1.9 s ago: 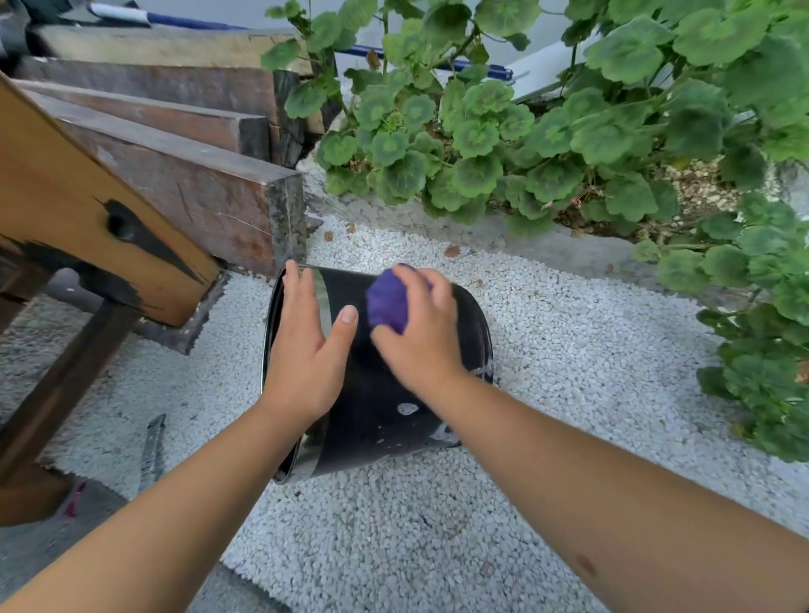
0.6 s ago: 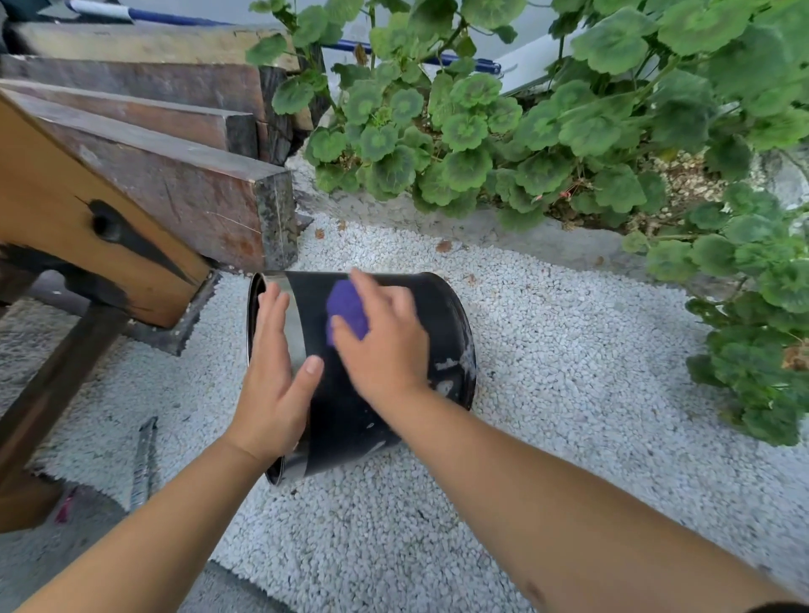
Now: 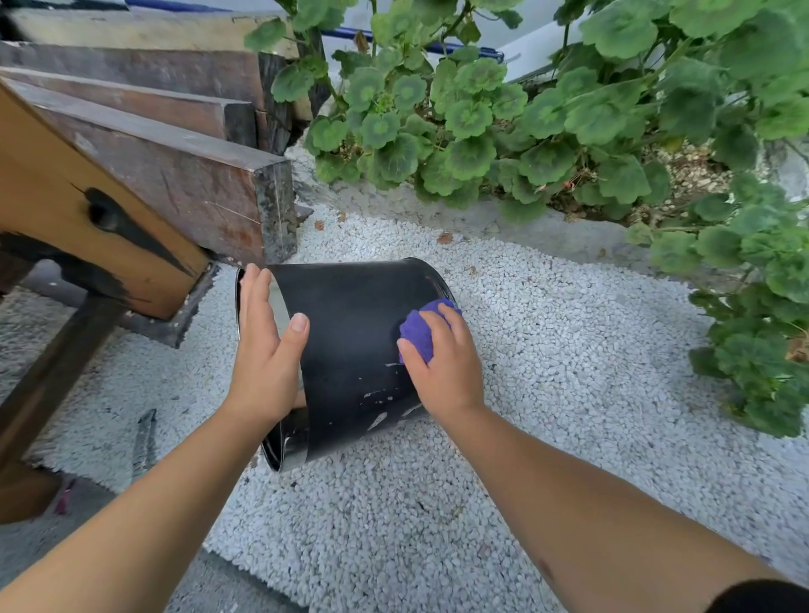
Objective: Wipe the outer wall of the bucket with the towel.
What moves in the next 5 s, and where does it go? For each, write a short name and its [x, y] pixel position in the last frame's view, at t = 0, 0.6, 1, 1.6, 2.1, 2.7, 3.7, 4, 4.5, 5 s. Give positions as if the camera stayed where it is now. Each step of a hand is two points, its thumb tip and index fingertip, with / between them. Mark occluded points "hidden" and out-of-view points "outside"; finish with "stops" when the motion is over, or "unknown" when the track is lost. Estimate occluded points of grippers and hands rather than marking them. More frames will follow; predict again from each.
black bucket with silver rim: [344, 358] [346, 354] [343, 350] [344, 342] [349, 343] [349, 340] [342, 341] [343, 339] [347, 322] [344, 325]
purple towel: [423, 329] [358, 342] [420, 344] [405, 319] [393, 299] [368, 293] [336, 350] [322, 409] [353, 357] [405, 312]
left hand: [301, 310]/[267, 267] [291, 304]/[263, 270] [317, 347]/[268, 294] [345, 323]/[293, 269] [340, 321]/[293, 270] [334, 322]/[291, 271] [296, 311]/[269, 274] [273, 316]/[255, 282] [299, 296]/[293, 264] [324, 340]/[308, 268]
right hand: [403, 339]/[421, 313] [336, 365]/[353, 323] [401, 359]/[418, 327] [401, 301]/[388, 295] [374, 297]/[384, 279] [370, 299]/[359, 264] [329, 364]/[322, 349] [321, 419]/[298, 434] [356, 375]/[351, 325] [398, 320]/[410, 277]

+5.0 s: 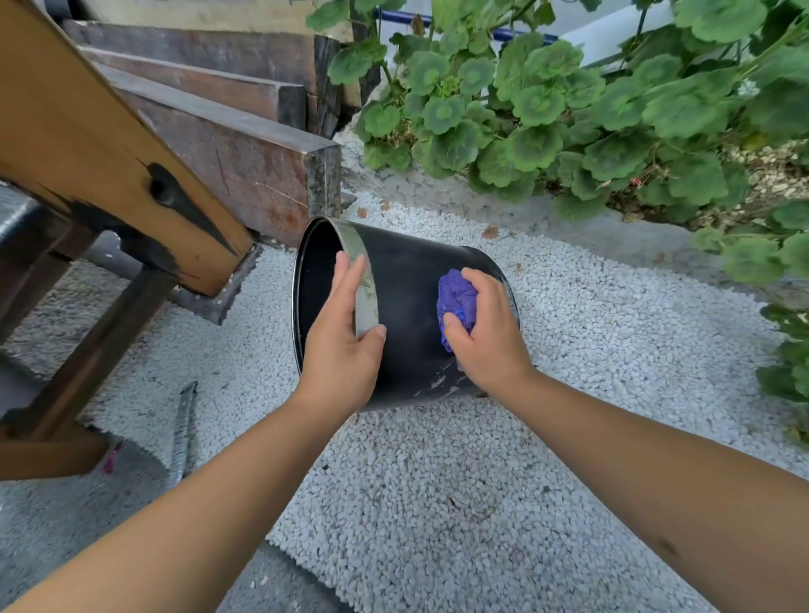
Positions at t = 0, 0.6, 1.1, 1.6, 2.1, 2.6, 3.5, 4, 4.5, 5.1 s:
black bucket with silver rim: [398, 313] [419, 365] [410, 365] [413, 361] [421, 361] [428, 354] [426, 347] [431, 340] [411, 343] [417, 341]
purple towel: [456, 305] [449, 276] [410, 313] [501, 313] [402, 296] [492, 303] [466, 294] [538, 287] [476, 319] [519, 305]
left hand: [376, 327]/[368, 252] [419, 350]/[378, 262] [392, 336]/[377, 284] [404, 321]/[387, 293] [414, 305]/[381, 263] [410, 289]/[391, 261] [388, 257]/[374, 274] [407, 246]/[386, 287] [398, 253]/[390, 290] [401, 261]/[393, 255]
right hand: [449, 312]/[463, 270] [444, 280]/[459, 237] [399, 337]/[396, 293] [495, 334]/[497, 294] [395, 314]/[389, 278] [490, 317]/[484, 284] [461, 311]/[456, 279] [543, 272]/[540, 244] [494, 291]/[463, 276] [517, 295]/[516, 266]

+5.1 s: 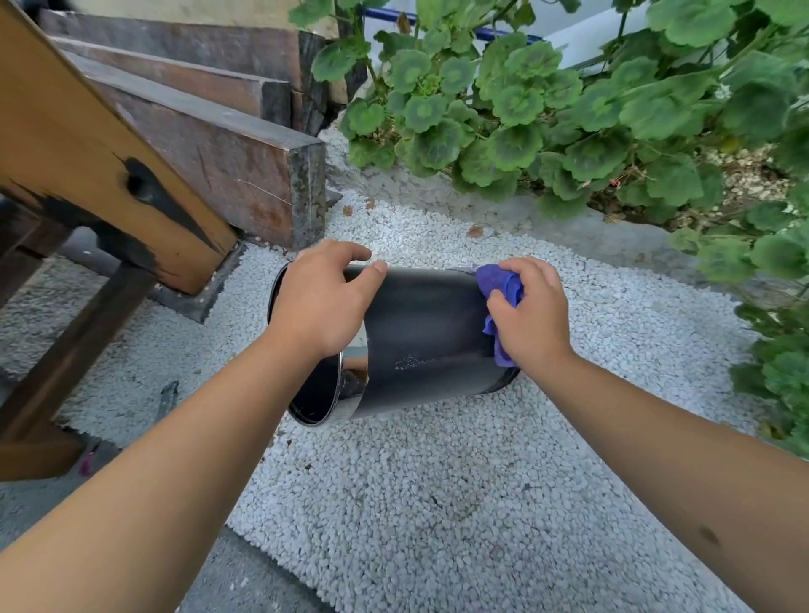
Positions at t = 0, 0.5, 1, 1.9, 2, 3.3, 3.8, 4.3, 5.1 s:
black bucket with silver rim: [396, 340] [391, 339] [391, 337] [399, 329] [392, 329] [411, 344] [414, 394] [384, 396] [402, 367]
purple towel: [499, 303] [427, 318] [510, 309] [511, 268] [455, 260] [543, 298] [541, 428] [492, 400] [516, 388]
left hand: [378, 259]/[372, 253] [344, 245]/[352, 259] [387, 305]/[357, 252] [358, 241]/[342, 217] [340, 233]/[338, 222] [373, 325]/[345, 247] [355, 368]/[346, 292] [354, 318]/[316, 287] [371, 300]/[347, 254]
right hand: [497, 293]/[496, 265] [411, 335]/[419, 299] [506, 303]/[519, 284] [509, 266]/[517, 231] [451, 264]/[455, 219] [545, 283]/[543, 257] [534, 413]/[537, 382] [489, 397]/[480, 363] [518, 378]/[524, 358]

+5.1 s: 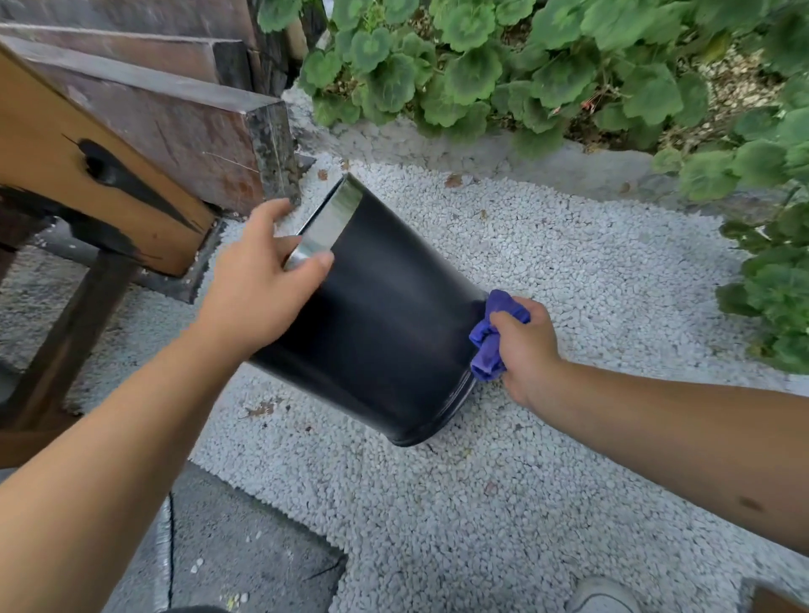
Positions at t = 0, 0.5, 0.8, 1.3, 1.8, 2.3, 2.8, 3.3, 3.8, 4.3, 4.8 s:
black bucket with silver rim: [369, 319] [365, 324] [376, 298] [379, 296] [358, 342] [328, 353] [394, 276] [385, 277] [359, 289] [373, 300] [396, 222]
purple towel: [496, 332] [492, 328] [511, 341] [499, 331] [472, 343] [454, 378] [493, 365] [451, 362] [484, 291] [477, 261] [525, 225]
left hand: [327, 253]/[299, 209] [352, 216]/[309, 239] [390, 291]/[363, 261] [433, 220]/[417, 143] [320, 340]/[295, 262] [309, 240]/[262, 253] [344, 250]/[357, 243] [337, 237]/[321, 242] [266, 266]/[267, 285] [293, 350]/[287, 344] [268, 269]/[293, 227]
right hand: [497, 322]/[502, 302] [488, 311]/[493, 294] [513, 321]/[517, 310] [501, 310]/[507, 301] [460, 325]/[460, 317] [444, 356]/[449, 340] [485, 344]/[496, 322] [449, 346]/[461, 319] [476, 269]/[486, 249] [465, 239]/[458, 204] [469, 159]/[463, 192]

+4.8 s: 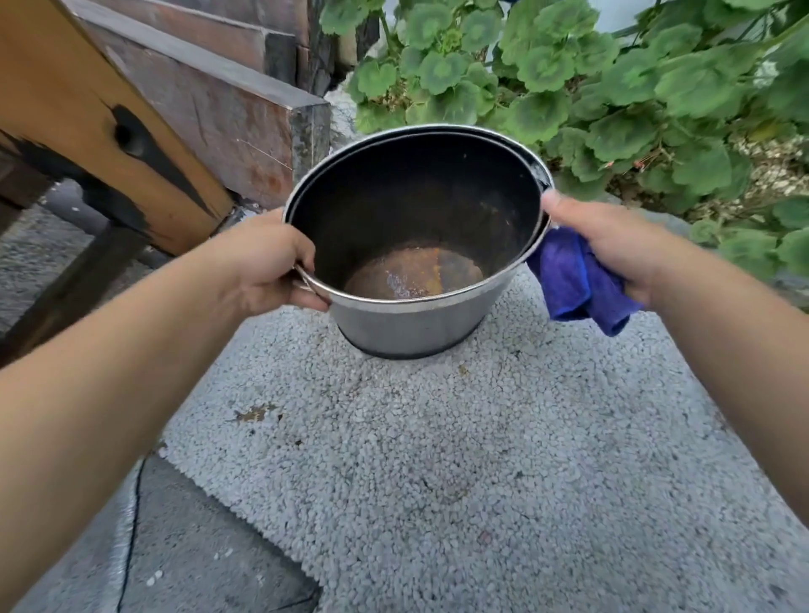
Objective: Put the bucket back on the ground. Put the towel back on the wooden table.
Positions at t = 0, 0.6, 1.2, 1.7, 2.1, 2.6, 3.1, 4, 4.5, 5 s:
black bucket with silver rim: [415, 240] [407, 245] [401, 223] stops
purple towel: [579, 278] [534, 296] [461, 281] [422, 309] [425, 320] [490, 217] hidden hidden hidden hidden
left hand: [302, 277]/[332, 236] [321, 207]/[318, 203] [458, 218]/[465, 235] [377, 302]/[412, 276] [382, 304]/[397, 291] [353, 264]/[403, 187] unknown
right hand: [535, 202]/[516, 232] [498, 219]/[494, 249] [502, 242]/[474, 203] [479, 309]/[443, 261] [464, 314]/[465, 261] [546, 203]/[545, 157] unknown

